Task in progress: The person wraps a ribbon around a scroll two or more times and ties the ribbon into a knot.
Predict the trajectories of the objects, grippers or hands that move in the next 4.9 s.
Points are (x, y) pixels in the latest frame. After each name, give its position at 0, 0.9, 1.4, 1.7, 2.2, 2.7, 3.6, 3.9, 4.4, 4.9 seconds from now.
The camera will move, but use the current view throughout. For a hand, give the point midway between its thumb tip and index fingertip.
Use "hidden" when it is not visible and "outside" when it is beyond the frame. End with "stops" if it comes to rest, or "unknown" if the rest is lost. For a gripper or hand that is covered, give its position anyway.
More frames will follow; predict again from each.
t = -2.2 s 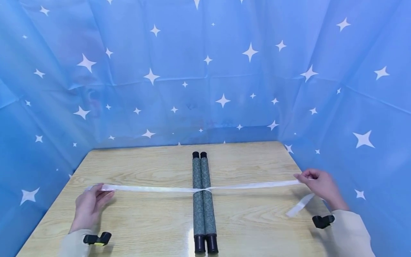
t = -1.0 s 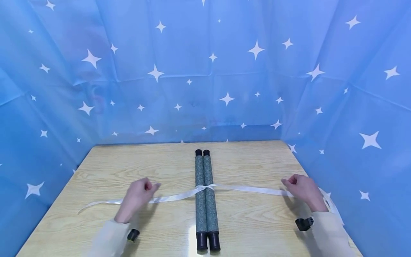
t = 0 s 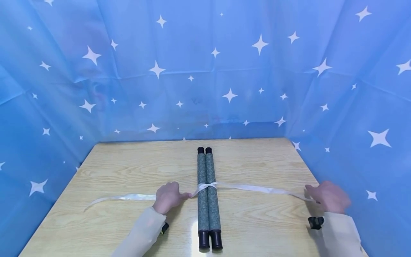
left hand: (190, 198) (188, 198) (191, 193) (196, 186) (201, 180) (206, 176) (210, 174) stops
right hand: (316, 194) (315, 197) (301, 179) (292, 171) (275, 164) (254, 155) (225, 142) (215, 137) (207, 153) (217, 161)

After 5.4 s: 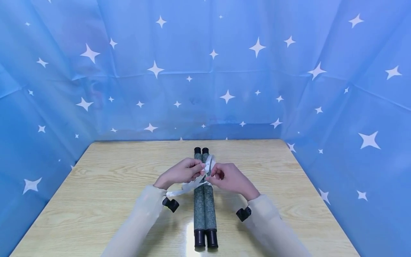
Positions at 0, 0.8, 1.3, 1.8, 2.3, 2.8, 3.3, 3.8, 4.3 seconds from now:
left hand: (209, 171) (202, 172) (198, 184) (194, 190) (187, 185) (188, 185) (208, 184) (215, 202) (205, 185)

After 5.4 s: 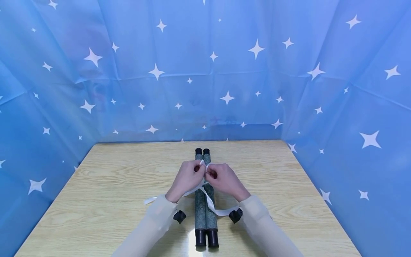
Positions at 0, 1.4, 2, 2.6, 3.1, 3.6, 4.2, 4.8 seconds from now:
white satin ribbon: (202, 187) (207, 184) (208, 183) (207, 183) (208, 185) (207, 184) (208, 184) (211, 181)
left hand: (207, 170) (199, 169) (196, 169) (190, 173) (187, 178) (186, 181) (207, 182) (218, 192)
right hand: (213, 177) (232, 201) (253, 197) (274, 196) (284, 205) (283, 202) (255, 184) (225, 175)

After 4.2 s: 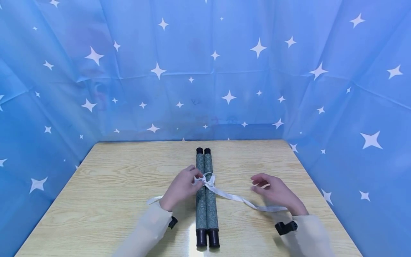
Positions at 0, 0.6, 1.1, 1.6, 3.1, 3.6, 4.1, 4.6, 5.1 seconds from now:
left hand: (208, 181) (220, 192) (220, 193) (215, 185) (213, 176) (205, 173) unknown
right hand: (256, 184) (227, 175) (218, 175) (218, 175) (212, 178) (215, 178) (217, 178) (225, 175) (239, 169)

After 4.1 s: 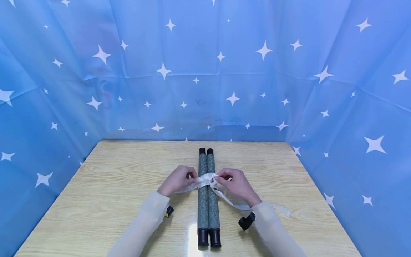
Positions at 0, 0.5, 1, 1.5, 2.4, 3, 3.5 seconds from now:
right hand: (220, 179) (228, 175) (242, 169) (252, 172) (261, 178) (261, 181) (257, 174)

